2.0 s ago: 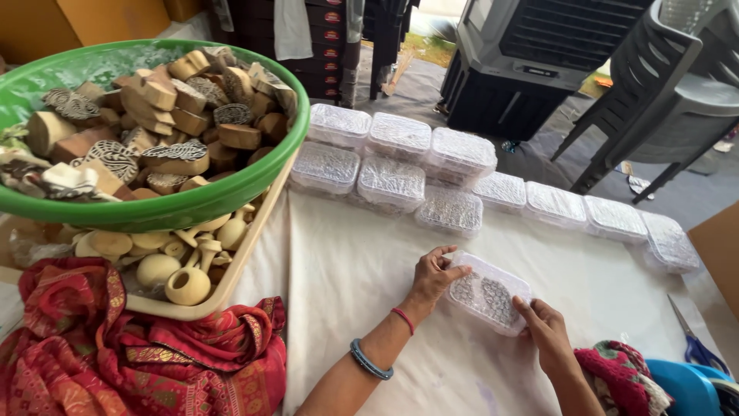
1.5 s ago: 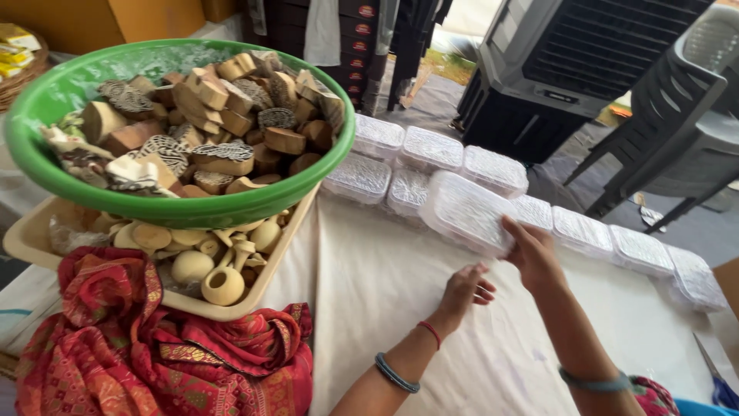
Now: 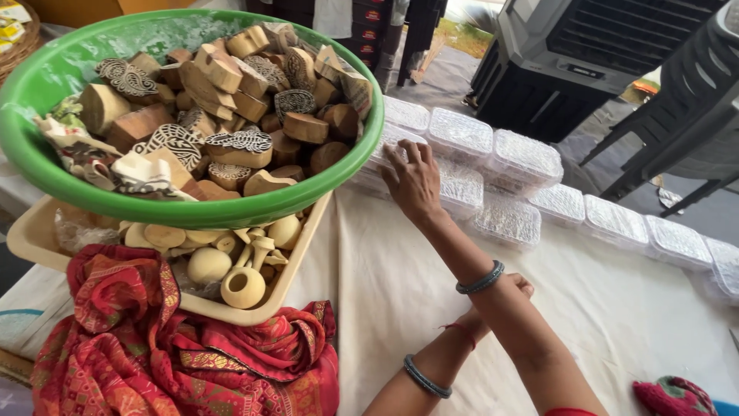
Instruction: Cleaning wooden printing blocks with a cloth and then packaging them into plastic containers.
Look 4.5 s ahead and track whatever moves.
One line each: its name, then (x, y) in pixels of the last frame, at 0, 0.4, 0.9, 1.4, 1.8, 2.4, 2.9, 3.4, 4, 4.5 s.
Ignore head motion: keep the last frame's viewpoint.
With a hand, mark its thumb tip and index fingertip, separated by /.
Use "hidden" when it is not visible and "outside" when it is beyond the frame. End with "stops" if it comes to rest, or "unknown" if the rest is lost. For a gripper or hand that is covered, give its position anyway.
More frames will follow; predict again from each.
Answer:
carved wooden printing block: hidden hidden hidden hidden hidden hidden hidden (327, 73) (531, 328) (532, 315)
red and green cleaning cloth: (676, 400) (676, 400) (676, 400) (676, 400) (676, 400) (676, 400) (676, 400) (676, 400) (695, 406) (647, 367)
left hand: (533, 290)/(530, 293) (529, 296)/(520, 275) (530, 304)/(526, 302) (479, 289)/(479, 265) (281, 74)/(262, 33) (228, 100)/(220, 53) (200, 99)/(184, 80) (352, 81)/(314, 94) (549, 318)/(520, 314) (529, 346)/(538, 276)
right hand: (381, 171)/(387, 145) (445, 227)/(450, 194) (554, 286)/(549, 285) (542, 299)/(539, 292) (544, 303)/(541, 296) (541, 304)/(536, 296) (546, 301)/(543, 294) (547, 305)/(543, 299) (649, 387)/(647, 357) (663, 383)/(660, 344)

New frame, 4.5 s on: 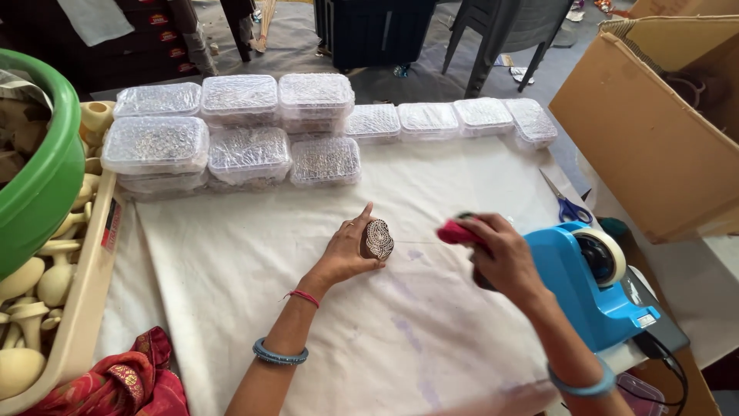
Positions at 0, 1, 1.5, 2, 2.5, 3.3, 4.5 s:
carved wooden printing block: (376, 240) (374, 238) (378, 240) (376, 241) (374, 242) (389, 235) (370, 220)
red and green cleaning cloth: (471, 240) (388, 254) (392, 253) (391, 251) (389, 256) (414, 241) (407, 255)
left hand: (383, 268)/(369, 202) (388, 272)/(372, 200) (385, 276)/(373, 200) (387, 273)/(374, 200) (388, 275)/(374, 200) (396, 260)/(387, 206) (381, 232)/(357, 195)
right hand: (475, 251)/(462, 220) (400, 258)/(382, 243) (406, 254)/(386, 244) (407, 255)/(386, 244) (406, 262)/(381, 251) (405, 226)/(400, 218) (392, 241)/(400, 236)

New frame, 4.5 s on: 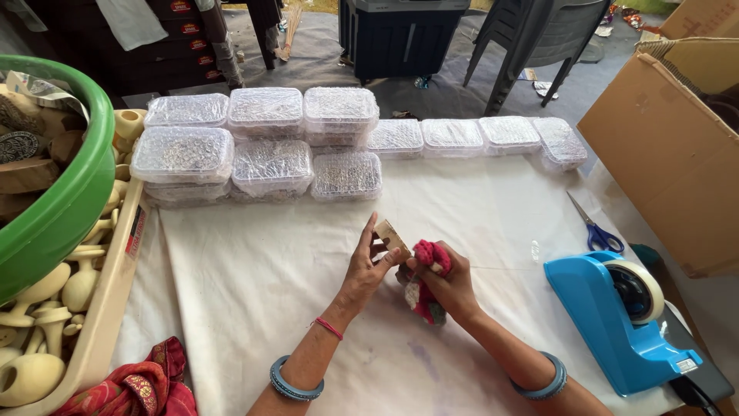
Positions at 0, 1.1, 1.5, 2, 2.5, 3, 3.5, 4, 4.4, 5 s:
carved wooden printing block: (390, 239) (389, 244) (385, 242) (385, 258) (378, 259) (393, 256) (392, 257) (394, 249) (395, 252) (402, 246)
red and green cleaning cloth: (427, 277) (411, 281) (438, 252) (408, 267) (401, 272) (422, 266) (424, 272) (417, 277) (427, 266) (434, 268)
left hand: (401, 252)/(378, 213) (406, 264)/(362, 207) (368, 236)/(387, 225) (368, 230)/(401, 240) (363, 231)/(399, 232) (368, 234)/(402, 246) (366, 233)/(391, 230) (401, 245)/(399, 239) (382, 234)/(395, 238) (392, 243)/(401, 239)
right hand: (412, 262)/(420, 257) (422, 284)/(401, 257) (444, 246)/(446, 225) (415, 270)/(403, 243) (411, 292)/(393, 264) (427, 270)/(416, 242) (416, 257)/(414, 247) (413, 262)/(411, 248) (419, 258)/(418, 236) (426, 247)/(427, 236)

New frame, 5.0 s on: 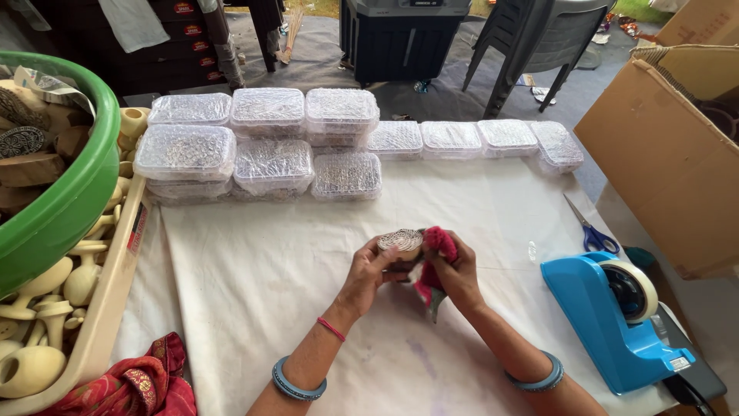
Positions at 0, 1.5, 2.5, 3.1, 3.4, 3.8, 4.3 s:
carved wooden printing block: (401, 246) (380, 250) (378, 246) (392, 254) (390, 251) (388, 252) (386, 246)
red and green cleaning cloth: (433, 268) (419, 271) (417, 272) (410, 269) (404, 284) stops
left hand: (392, 243)/(400, 239) (370, 234)/(381, 230) (397, 260)/(372, 215) (408, 271)/(390, 226) (404, 268)/(388, 226) (405, 275)/(395, 238) (402, 262)/(382, 224)
right hand: (425, 248)/(426, 237) (412, 259)/(418, 249) (415, 266)/(409, 246) (414, 269)/(404, 241) (413, 292)/(392, 269) (408, 284)/(388, 265) (411, 278)/(396, 253)

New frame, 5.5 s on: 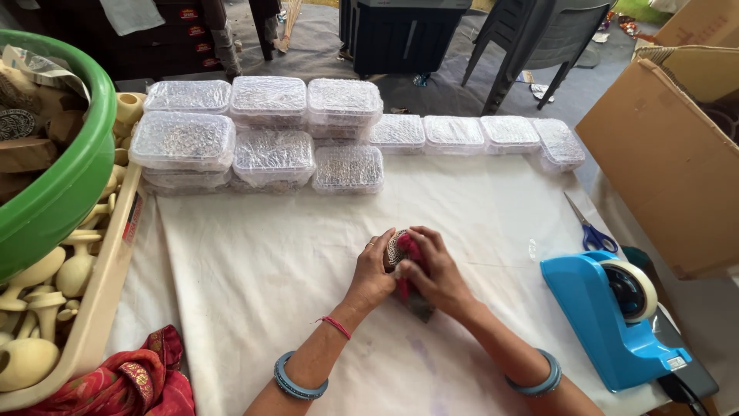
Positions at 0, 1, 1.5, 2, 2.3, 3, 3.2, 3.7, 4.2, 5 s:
carved wooden printing block: (395, 250) (398, 261) (401, 250) (402, 255) (400, 261) (407, 255) (414, 278) (407, 261) (409, 238) (398, 235)
red and green cleaning cloth: (412, 273) (418, 285) (417, 294) (422, 290) (420, 286) (441, 272) (448, 277) (446, 280) (431, 269) (425, 279)
left hand: (407, 268)/(395, 229) (404, 275)/(410, 241) (404, 269)/(398, 232) (407, 273)/(407, 237) (407, 277)/(410, 241) (404, 264)/(406, 234) (409, 280)/(404, 229) (399, 264)/(396, 223) (399, 250)/(405, 235) (397, 250)/(396, 233)
right hand: (405, 262)/(410, 232) (413, 264)/(404, 253) (410, 277)/(398, 265) (417, 266)/(407, 255) (411, 264)/(410, 255) (442, 254)/(430, 236) (439, 262)/(426, 249) (439, 263)/(427, 251) (435, 250)/(430, 230) (426, 260)/(420, 241)

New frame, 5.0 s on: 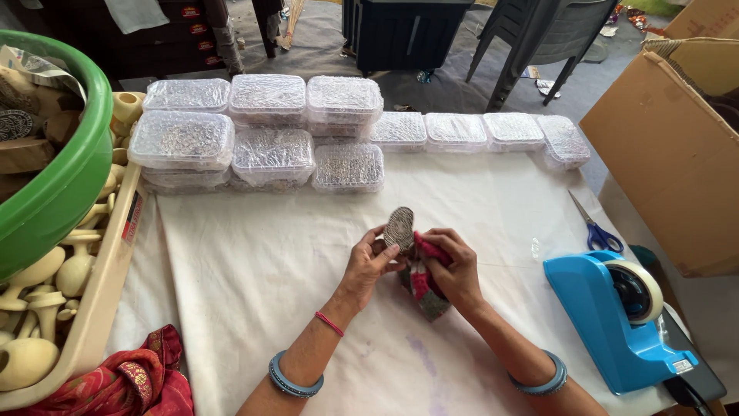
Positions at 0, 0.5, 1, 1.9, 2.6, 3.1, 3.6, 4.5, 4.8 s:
carved wooden printing block: (400, 231) (415, 243) (410, 241) (398, 238) (400, 242) (404, 243) (399, 236) (407, 243) (396, 237)
red and green cleaning cloth: (426, 275) (440, 262) (426, 256) (423, 266) (414, 279) (414, 279) (429, 264) (425, 267) (403, 274)
left hand: (398, 246)/(398, 228) (410, 259)/(410, 233) (398, 242)/(407, 233) (404, 252)/(394, 227) (403, 260)/(394, 236) (407, 257)/(396, 236) (405, 253)/(390, 230) (410, 250)/(412, 246) (383, 231)/(406, 247)
right hand: (428, 256)/(421, 237) (443, 246)/(434, 218) (399, 271)/(430, 209) (423, 249)/(421, 225) (411, 270)/(399, 248) (410, 269)/(396, 250) (428, 238)/(430, 225) (430, 238)/(429, 224) (410, 262)/(400, 235)

